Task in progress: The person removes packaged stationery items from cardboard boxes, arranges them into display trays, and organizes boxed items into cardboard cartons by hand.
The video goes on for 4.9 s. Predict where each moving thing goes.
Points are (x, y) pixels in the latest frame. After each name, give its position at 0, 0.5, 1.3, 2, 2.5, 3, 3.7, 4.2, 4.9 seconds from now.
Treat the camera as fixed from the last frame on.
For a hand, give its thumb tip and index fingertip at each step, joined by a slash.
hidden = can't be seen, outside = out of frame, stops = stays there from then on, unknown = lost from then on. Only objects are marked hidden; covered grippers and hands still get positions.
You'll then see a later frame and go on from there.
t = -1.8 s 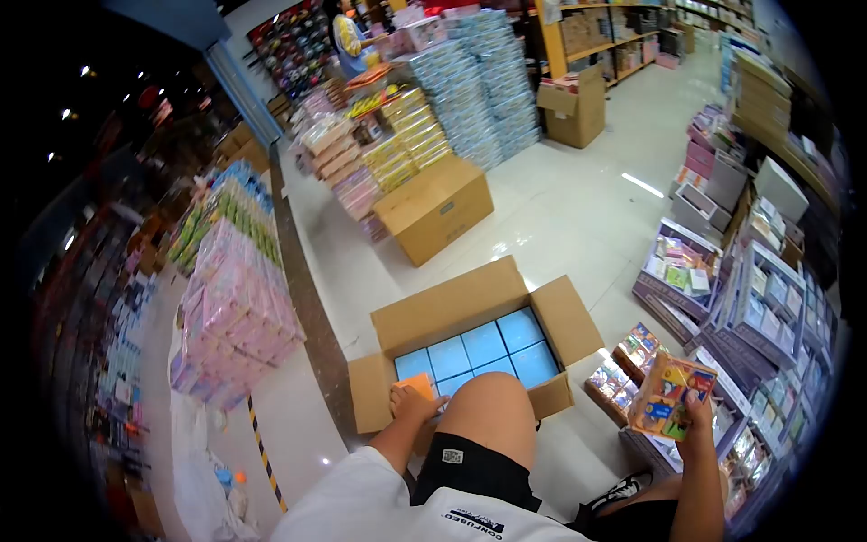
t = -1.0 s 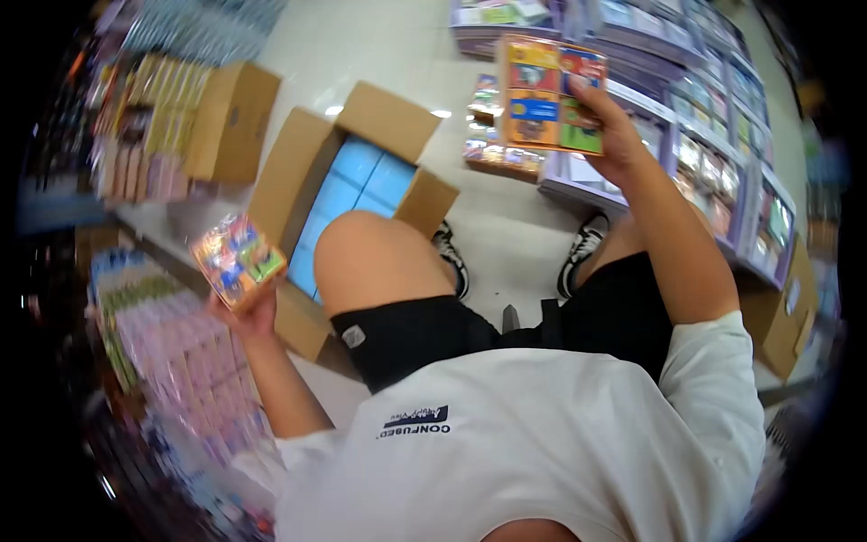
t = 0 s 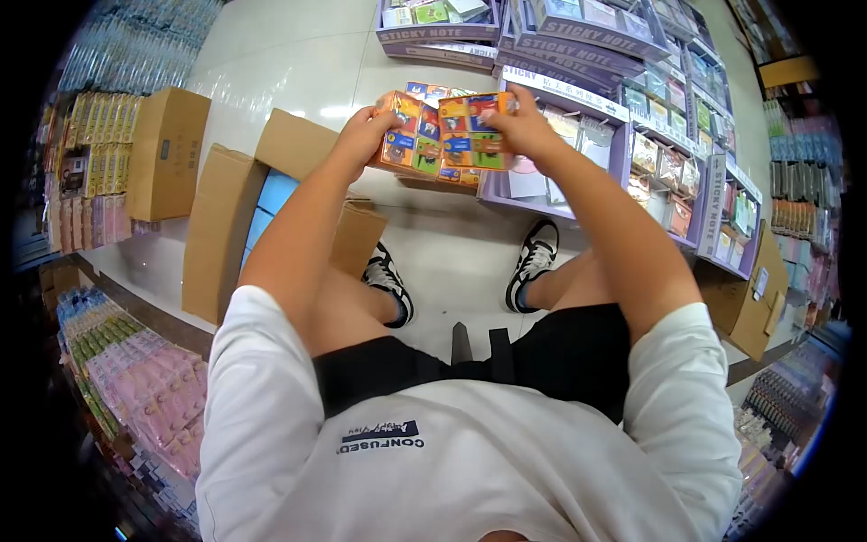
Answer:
orange multi-picture stationery pack: (410, 134) (409, 163) (414, 151) stops
orange multi-picture stationery pack: (475, 131) (451, 157) (460, 160) stops
light blue cartoon stationery pack: (317, 215) (317, 215) (317, 215) (317, 215) (317, 215) (317, 215) (328, 215) (292, 225) (445, 242)
left hand: (396, 120)/(393, 118) (400, 150)/(396, 146) (426, 162)/(388, 145) (471, 230)/(464, 206) (265, 272)/(258, 259) (291, 275)/(273, 255) (304, 277)/(282, 249) (306, 272)/(294, 241) (298, 281)/(281, 254)
right hand: (485, 111)/(501, 95) (452, 146)/(465, 127) (455, 230)/(455, 202) (557, 329)/(559, 288) (428, 369)/(423, 336) (299, 221)/(315, 198) (302, 218)/(328, 197) (284, 240)/(287, 215) (456, 264)/(449, 230)

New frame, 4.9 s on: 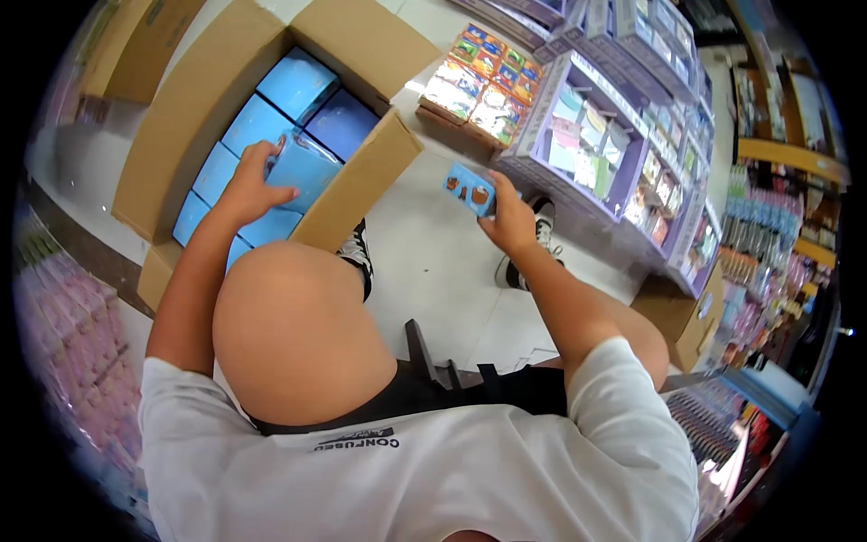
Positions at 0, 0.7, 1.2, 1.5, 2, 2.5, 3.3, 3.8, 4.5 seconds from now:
light blue cartoon stationery pack: (470, 190) (454, 197) (468, 161) stops
light blue cartoon stationery pack: (302, 171) (317, 160) (328, 92) (478, 148) (433, 141) stops
light blue cartoon stationery pack: (297, 84) (297, 84) (297, 84) (297, 84) (297, 84) (297, 84) (302, 81) (307, 88) (307, 105)
left hand: (293, 192)/(278, 152) (312, 187)/(293, 176) (290, 133)/(294, 73) (433, 167)/(478, 158) (385, 145)/(414, 135) (385, 143)/(399, 140) (301, 103)/(289, 63) (318, 103)/(291, 59) (294, 80)/(310, 80)
right hand: (485, 214)/(493, 176) (453, 219)/(445, 191) (472, 180)/(468, 161) (510, 134)/(471, 131) (436, 137)/(457, 122) (420, 161)/(410, 141) (513, 222)/(505, 187) (602, 223)/(602, 187) (550, 243)/(575, 179)

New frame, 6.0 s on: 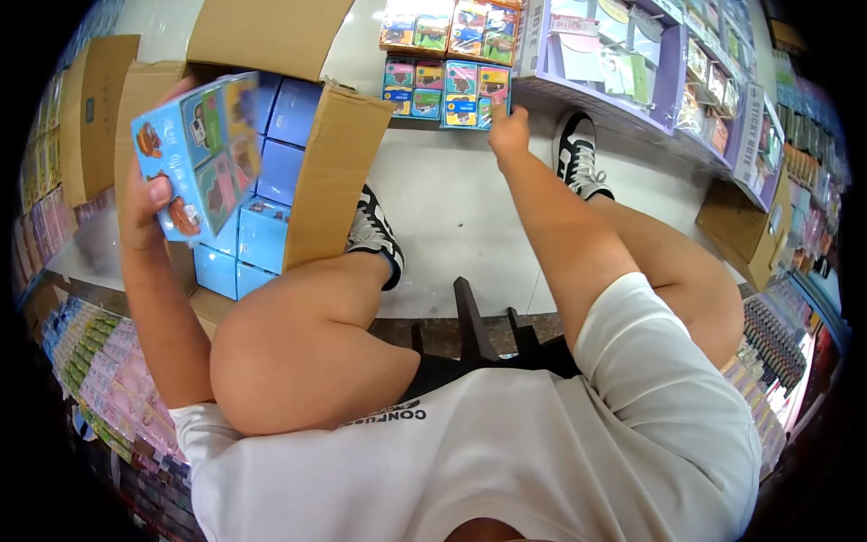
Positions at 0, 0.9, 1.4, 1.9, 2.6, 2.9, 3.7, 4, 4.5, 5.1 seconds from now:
light blue cartoon stationery pack: (199, 159) (423, 102) (409, 97) (410, 87) (410, 83) (412, 83) (407, 74) stops
light blue cartoon stationery pack: (264, 234) (264, 234) (264, 234) (264, 234) (264, 234) (264, 234) (264, 234) (261, 235) (240, 258) (206, 300)
left hand: (163, 184)/(197, 91) (411, 117)/(383, 77) (402, 141)/(399, 90) (400, 151)/(416, 99) (424, 92)/(390, 60) (412, 102)/(390, 61) (241, 232)/(209, 196) (278, 245)/(264, 205) (279, 233)/(280, 208) (250, 277)/(239, 256)
right hand: (492, 96)/(509, 106) (448, 122)/(448, 115) (416, 133)/(444, 127) (391, 110)/(368, 120) (455, 117)/(434, 128) (450, 112)/(429, 127) (480, 192)/(482, 193) (461, 193)/(462, 191) (486, 228)/(483, 221) (490, 237)/(489, 231)

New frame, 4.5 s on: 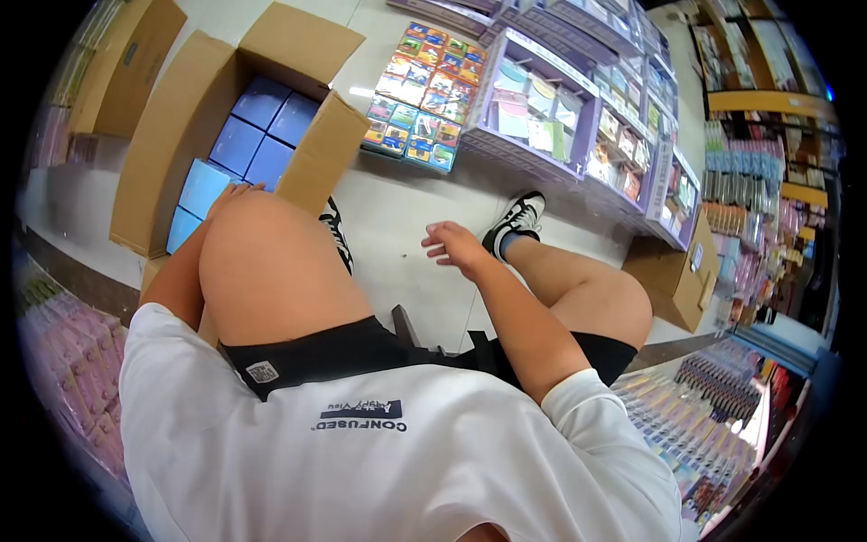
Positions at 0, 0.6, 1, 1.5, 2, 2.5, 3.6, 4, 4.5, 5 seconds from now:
light blue cartoon stationery pack: (236, 206) (209, 203) (187, 202) (485, 167) (412, 218) (414, 199) (422, 177) (424, 167) (425, 162) (427, 156)
left hand: (259, 217)/(265, 198) (221, 249)/(218, 226) (184, 232)/(160, 207) (473, 252)/(500, 204) (413, 209)/(395, 209) (412, 201)/(396, 205) (409, 171)/(392, 168) (414, 160)/(395, 157) (407, 152)/(397, 152) (408, 151)/(393, 144)
right hand: (431, 229)/(428, 231) (434, 234)/(432, 236) (419, 196)/(411, 202) (493, 176)/(500, 153) (427, 205)/(436, 196) (427, 180)/(443, 182) (433, 172)/(435, 171) (437, 162)/(438, 159) (439, 156)/(442, 153) (440, 152)/(448, 158)

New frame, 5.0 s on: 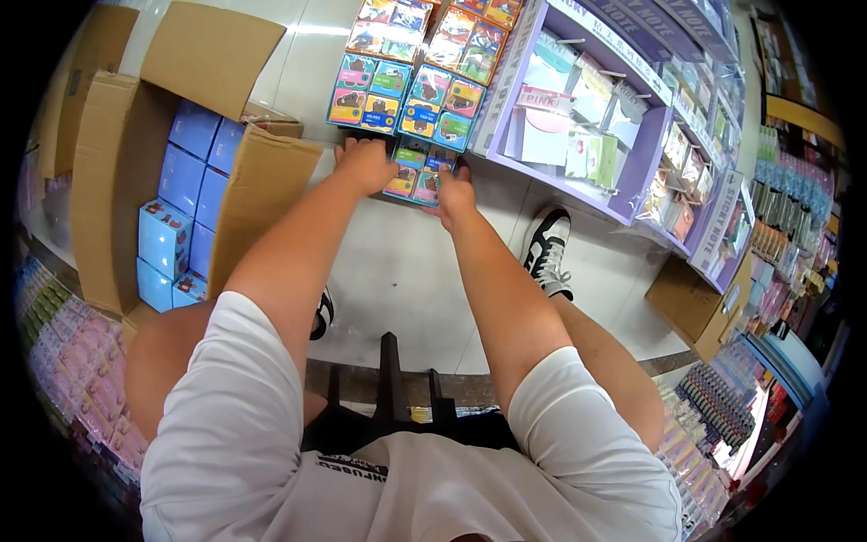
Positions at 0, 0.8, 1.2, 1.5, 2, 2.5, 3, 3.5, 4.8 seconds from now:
left hand: (394, 167)/(376, 152) (384, 88)/(356, 80) outside outside (402, 7)/(401, 27) (379, 36)/(381, 71) (378, 57)/(362, 78) (376, 87)/(365, 100) (177, 269)/(132, 225)
right hand: (440, 163)/(455, 164) (435, 192)/(453, 172) (433, 192)/(444, 178) (434, 191)/(444, 177) (433, 192)/(448, 174) (432, 191)/(448, 170) (431, 190)/(448, 172) (432, 188)/(445, 170) (477, 394)/(484, 349)

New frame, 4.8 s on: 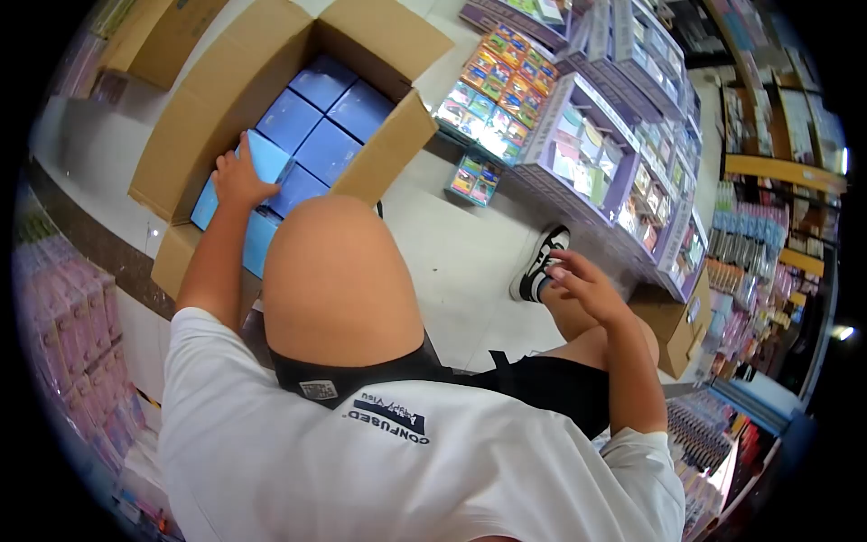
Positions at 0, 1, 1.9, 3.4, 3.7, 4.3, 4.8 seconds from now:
light blue cartoon stationery pack: (264, 163) (483, 196) (479, 187) (486, 177) stops
light blue cartoon stationery pack: (209, 205) (227, 197) (231, 193) (466, 156) (454, 163) (480, 137) (480, 137)
light blue cartoon stationery pack: (260, 241) (260, 241) (260, 241) (264, 223) (259, 225) (249, 212) (415, 154)
left hand: (271, 191)/(242, 133) (267, 221)/(242, 187) (242, 188)/(198, 210) (266, 255)/(237, 243) (260, 236)/(235, 229) (244, 188)/(235, 186) (370, 110)/(376, 89)
right hand: (557, 274)/(552, 257) (497, 192)/(497, 192) (493, 178)/(505, 196) (444, 181)/(436, 183) (435, 189)/(426, 198) (418, 184)/(408, 192) (458, 148)/(430, 142)

